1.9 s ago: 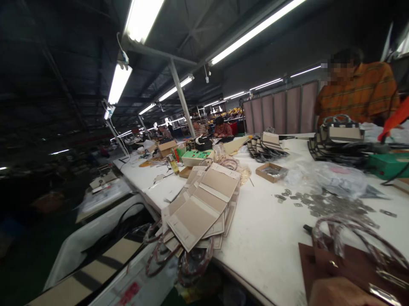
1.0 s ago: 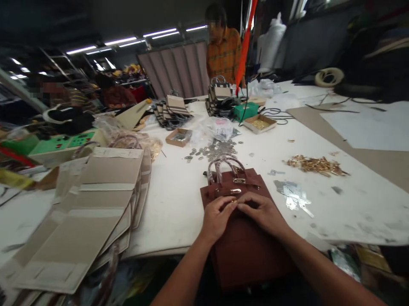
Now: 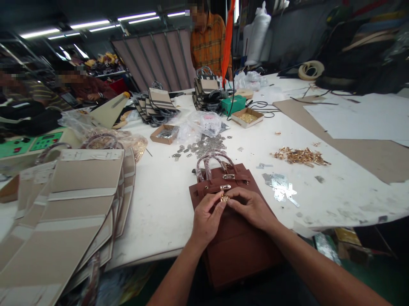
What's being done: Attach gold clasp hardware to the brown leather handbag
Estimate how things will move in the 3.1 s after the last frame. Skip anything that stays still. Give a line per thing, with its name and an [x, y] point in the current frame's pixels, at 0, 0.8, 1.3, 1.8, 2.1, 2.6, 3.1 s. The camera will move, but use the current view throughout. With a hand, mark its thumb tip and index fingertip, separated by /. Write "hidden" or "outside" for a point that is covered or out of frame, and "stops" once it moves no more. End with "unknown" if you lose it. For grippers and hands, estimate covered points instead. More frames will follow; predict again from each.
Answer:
brown leather handbag panel: [235, 228] [235, 228] [239, 224] [234, 219] stops
gold turn-lock clasp: [224, 198] [229, 197] [232, 179] [229, 180] stops
left hand: [222, 203]/[222, 192] [206, 185]/[191, 179] [203, 183]/[214, 182] [200, 184]/[211, 182] [200, 184]/[212, 181] stops
right hand: [229, 201]/[227, 199] [232, 195]/[232, 198] [239, 183]/[233, 181] [234, 180]/[228, 180] [230, 180]/[224, 181] [229, 182]/[221, 182] [229, 183]/[226, 182]

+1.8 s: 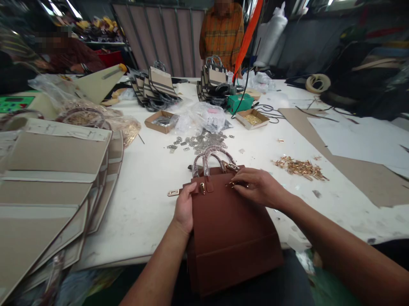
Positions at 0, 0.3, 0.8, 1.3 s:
right hand: [237, 186]/[230, 185] [232, 185]/[225, 184] [230, 187]/[221, 185] [229, 187]/[225, 185]

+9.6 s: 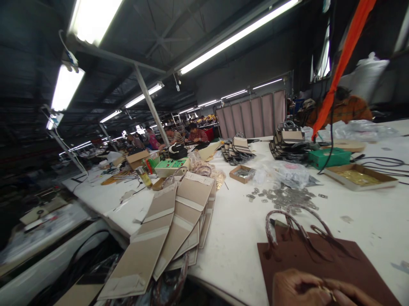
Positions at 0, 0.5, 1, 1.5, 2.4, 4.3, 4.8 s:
brown leather handbag panel: [320, 276] [322, 280] [340, 304] outside outside outside [320, 271]
gold turn-lock clasp: [327, 291] [334, 294] [341, 297] [344, 259] [323, 239] [315, 239] [312, 239]
left hand: [330, 297]/[322, 287] [286, 291]/[264, 252] [294, 269]/[283, 248] [306, 247]/[305, 237] [292, 238]/[308, 243] [293, 241]/[309, 245] [289, 245]/[300, 241]

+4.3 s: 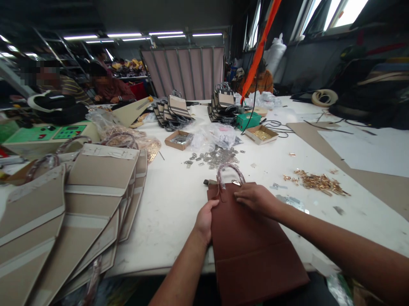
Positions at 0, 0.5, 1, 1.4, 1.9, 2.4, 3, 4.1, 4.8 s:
brown leather handbag panel: [251, 241] [238, 221] [248, 234] [254, 231] [261, 234] [264, 248] [249, 248] [247, 247] [247, 241]
gold turn-lock clasp: [236, 195] [236, 196] [236, 197] [263, 201] stops
small gold strap loop: hidden hidden hidden hidden [344, 188] [278, 206] [231, 202] [226, 201] [224, 198]

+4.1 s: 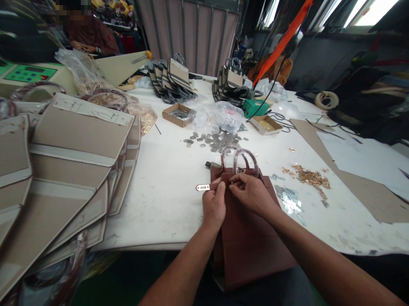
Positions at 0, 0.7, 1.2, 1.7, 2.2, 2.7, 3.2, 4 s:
brown leather handbag panel: [251, 228] [249, 222] [250, 212] [278, 226] [265, 228] [263, 224] [271, 233] [289, 252]
small gold strap loop: [230, 183] [229, 180] [230, 205] stops
small gold strap loop: hidden hidden hidden [326, 186] [264, 191] [279, 181] [287, 188] [303, 198]
left hand: [223, 183]/[226, 178] [223, 177]/[221, 176] [226, 174]/[217, 173] [270, 177]/[270, 169] [276, 178]/[275, 178] [264, 178]/[258, 175] [274, 188]/[265, 187] [303, 203]/[296, 199]
right hand: [233, 185]/[230, 184] [233, 181]/[230, 176] [306, 187]/[303, 185] [329, 191]/[325, 192] [267, 194]/[267, 194] [281, 180]/[276, 183] [291, 192]/[286, 189] [309, 204]/[302, 200]

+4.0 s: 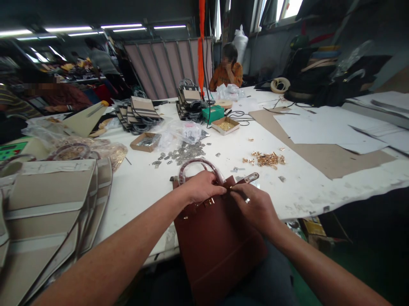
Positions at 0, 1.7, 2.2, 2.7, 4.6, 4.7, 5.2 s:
brown leather handbag panel: [219, 238] hidden hidden hidden [3, 183] stops
brown leather handbag panel: hidden hidden hidden [207, 214] [205, 215] [205, 215] [209, 223]
gold turn-lock clasp: [210, 201] [210, 201] [106, 162] hidden hidden hidden hidden
small gold strap loop: [186, 218] hidden [45, 188] hidden hidden hidden hidden
small gold strap loop: [230, 189] hidden [61, 186] hidden hidden hidden hidden
small gold strap loop: hidden hidden hidden hidden hidden [270, 165] [218, 187]
left hand: [226, 193]/[228, 190] [189, 265]/[173, 216] outside unknown

